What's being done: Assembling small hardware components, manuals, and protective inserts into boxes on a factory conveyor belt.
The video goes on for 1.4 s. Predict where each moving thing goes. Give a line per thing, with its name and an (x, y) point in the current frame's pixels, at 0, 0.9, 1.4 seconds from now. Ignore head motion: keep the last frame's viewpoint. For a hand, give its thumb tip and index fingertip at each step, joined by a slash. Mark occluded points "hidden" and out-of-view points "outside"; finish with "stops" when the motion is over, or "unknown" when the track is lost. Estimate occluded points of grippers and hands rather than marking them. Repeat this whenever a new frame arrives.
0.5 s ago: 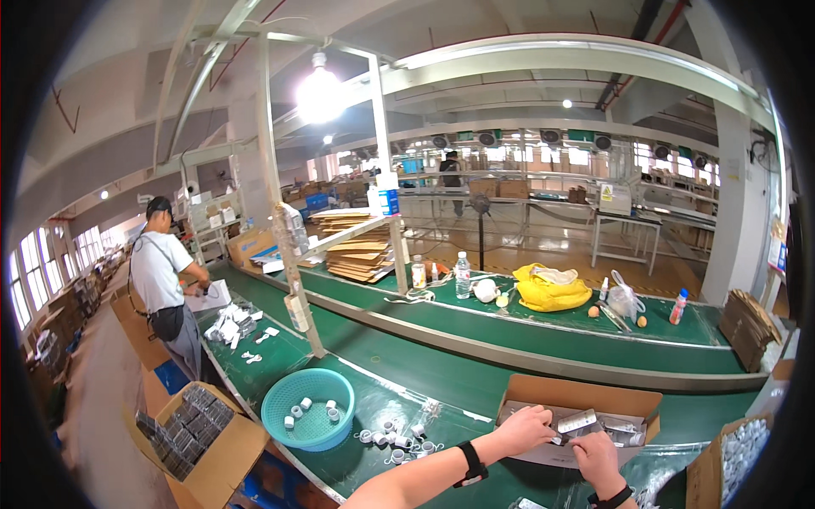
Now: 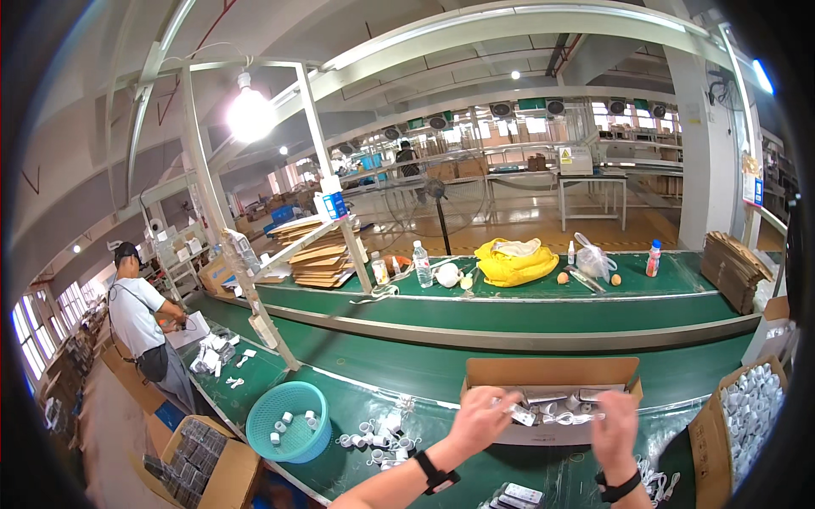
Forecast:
open white cardboard box with brown flaps: (550, 403) (512, 356) (520, 349)
left hand: (507, 412)/(510, 395) (437, 346)/(438, 355) (416, 421)/(414, 402)
right hand: (598, 416)/(601, 399) (575, 361)/(573, 354) (602, 452)/(607, 432)

